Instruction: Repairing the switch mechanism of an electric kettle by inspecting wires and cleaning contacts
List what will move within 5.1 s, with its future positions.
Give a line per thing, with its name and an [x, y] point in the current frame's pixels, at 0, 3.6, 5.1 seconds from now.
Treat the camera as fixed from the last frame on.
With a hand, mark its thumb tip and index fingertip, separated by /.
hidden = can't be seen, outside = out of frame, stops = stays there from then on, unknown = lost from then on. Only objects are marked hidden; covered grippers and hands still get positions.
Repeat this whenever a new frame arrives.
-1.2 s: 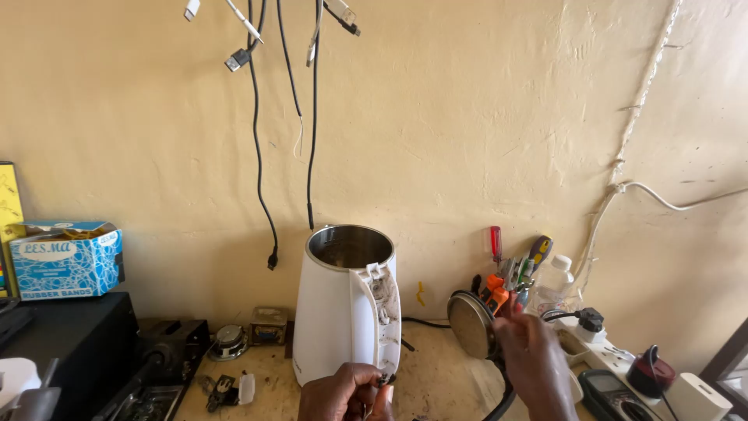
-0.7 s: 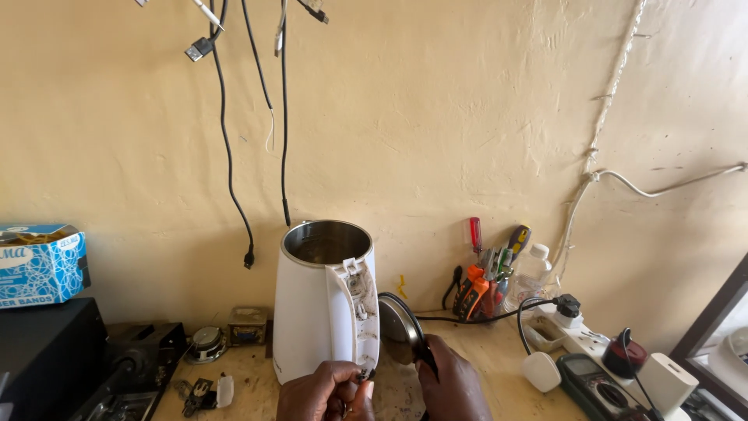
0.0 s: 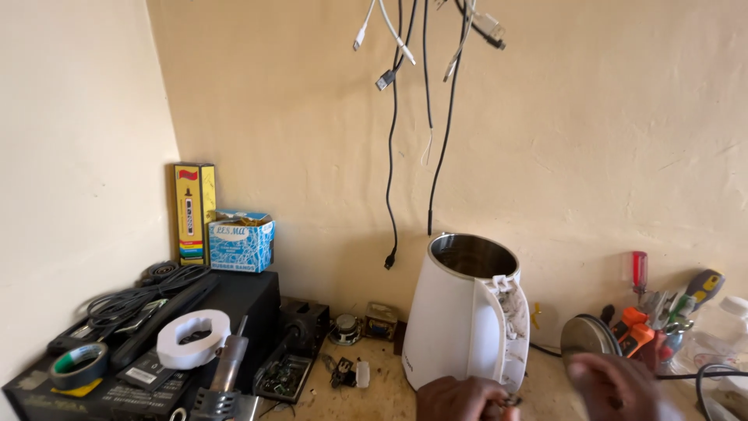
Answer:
small black kettle switch with white wires: [512, 402] hidden [453, 347]
right hand: [577, 369]/[575, 359] [352, 302]/[358, 308] unknown

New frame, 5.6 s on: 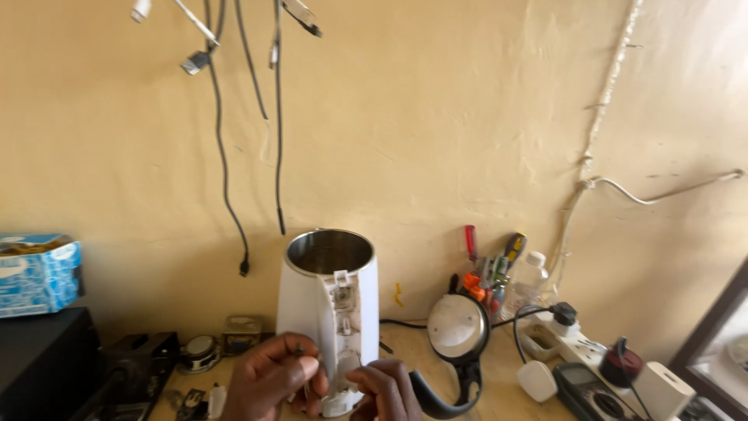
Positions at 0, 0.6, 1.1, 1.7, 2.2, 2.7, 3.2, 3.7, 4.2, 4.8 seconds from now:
small black kettle switch with white wires: [299, 353] [311, 370] [309, 389] [314, 392] [313, 397] [311, 397] [309, 399] [310, 408] [310, 384] [288, 371]
short thin silver wire: hidden hidden [362, 370] [350, 381] [352, 389] [360, 385] [358, 387] [352, 393] [353, 377] [366, 356]
left hand: [313, 364]/[319, 362] [311, 385]/[323, 375] [311, 408]/[314, 395] [310, 413]/[307, 400] [311, 416]/[307, 405] [311, 415]/[305, 404] [306, 416]/[308, 398] [308, 418]/[312, 401] [309, 401]/[303, 395] [296, 389]/[300, 380]
right hand: [369, 393]/[343, 381] [345, 384]/[331, 359] [354, 371]/[351, 364] [356, 375]/[353, 373] [360, 378]/[352, 384] [357, 380]/[352, 383] [357, 377]/[350, 385] [348, 384]/[344, 387] [365, 367]/[358, 370] [384, 354]/[376, 345]

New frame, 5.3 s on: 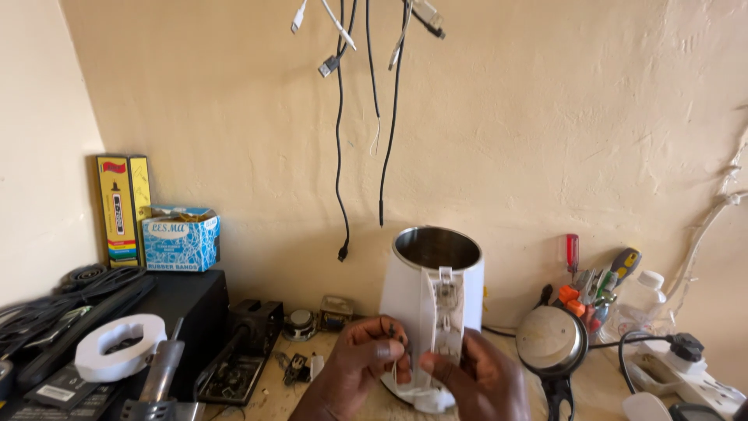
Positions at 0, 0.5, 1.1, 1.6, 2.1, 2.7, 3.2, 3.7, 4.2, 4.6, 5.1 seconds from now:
white electric kettle body: [432, 306] [533, 299] [494, 310] [468, 315] [451, 324] stops
small black kettle switch with white wires: [390, 334] hidden hidden hidden hidden [451, 289] [444, 285] stops
left hand: [400, 347]/[406, 344] [453, 418]/[455, 412] unknown
right hand: [425, 355]/[428, 348] [464, 341]/[472, 323] [459, 376]/[438, 343] [429, 384]/[419, 351] [425, 336]/[418, 340] [461, 256]/[464, 253] [455, 249]/[455, 249] [452, 256]/[453, 254] [452, 256]/[455, 257] [450, 258]/[453, 257] [449, 263]/[452, 260]

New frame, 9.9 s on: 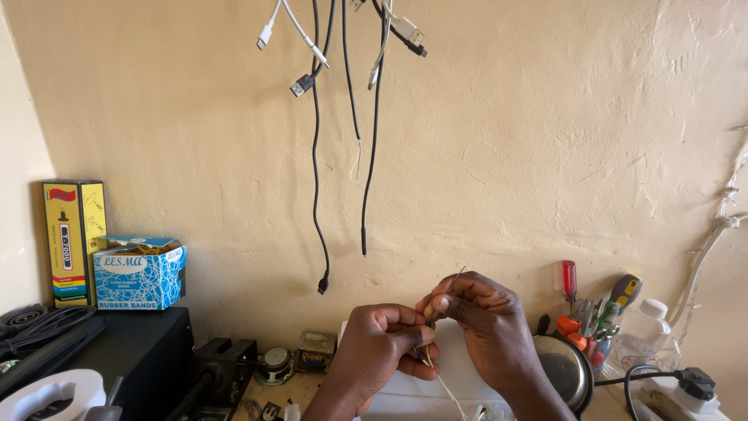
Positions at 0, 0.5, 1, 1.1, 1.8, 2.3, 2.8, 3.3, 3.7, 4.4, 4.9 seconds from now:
short thin silver wire: [449, 289] [448, 291] [454, 289] [455, 289] [449, 291] [443, 292] [448, 293] [452, 295] [453, 303] [454, 315] [471, 328]
left hand: [433, 332]/[434, 337] [433, 334]/[435, 341] [435, 332]/[435, 336] [435, 331]/[436, 335] [435, 335]/[437, 341] [434, 332]/[431, 336] [436, 327]/[434, 331] [434, 321]/[437, 328] [432, 327]/[440, 333] [426, 327]/[434, 333] [430, 319]/[436, 321]
right hand: [434, 302]/[437, 304] [431, 300]/[431, 307] [441, 301]/[447, 305] [441, 300]/[447, 304] [433, 301]/[435, 313] [430, 302]/[429, 311] [437, 302]/[436, 305] [437, 305]/[435, 312] [438, 312]/[433, 313] [461, 307]/[447, 304] [444, 327]/[440, 321]

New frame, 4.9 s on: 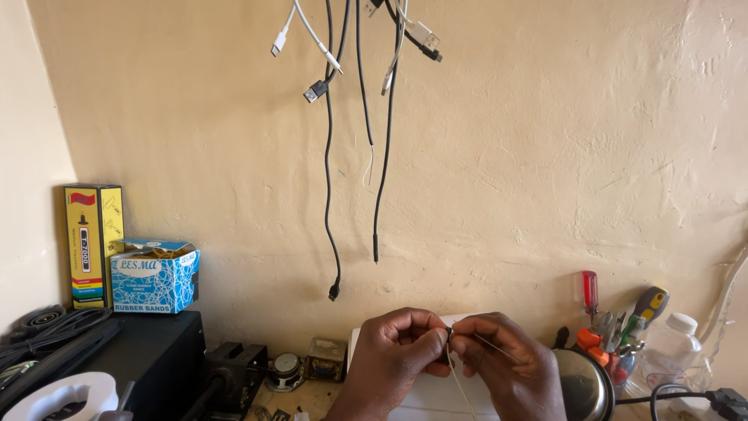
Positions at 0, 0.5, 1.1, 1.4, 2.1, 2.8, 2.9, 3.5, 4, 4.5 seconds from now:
small black kettle switch with white wires: [450, 332] [456, 337] [447, 337] [448, 335] [444, 337] [445, 341] [444, 341] [446, 365] [452, 355] [449, 357]
short thin silver wire: [486, 343] [481, 350] [476, 348] [477, 349] [476, 352] [481, 356] [480, 355] [445, 338] [455, 344] [476, 356]
left hand: [443, 333]/[449, 335] [453, 333]/[454, 339] [439, 332]/[439, 335] [443, 339]/[443, 339] [438, 341]/[440, 343] [435, 345]/[441, 346] [436, 345]/[441, 349] [433, 352]/[441, 359] [454, 340]/[454, 348] [446, 342]/[449, 345]
right hand: [457, 341]/[454, 334] [454, 341]/[449, 342] [456, 343]/[448, 346] [452, 340]/[447, 341] [449, 343]/[445, 345] [452, 348]/[450, 347] [452, 346]/[451, 347] [449, 351]/[442, 358] [460, 346]/[451, 352] [451, 345]/[449, 345]

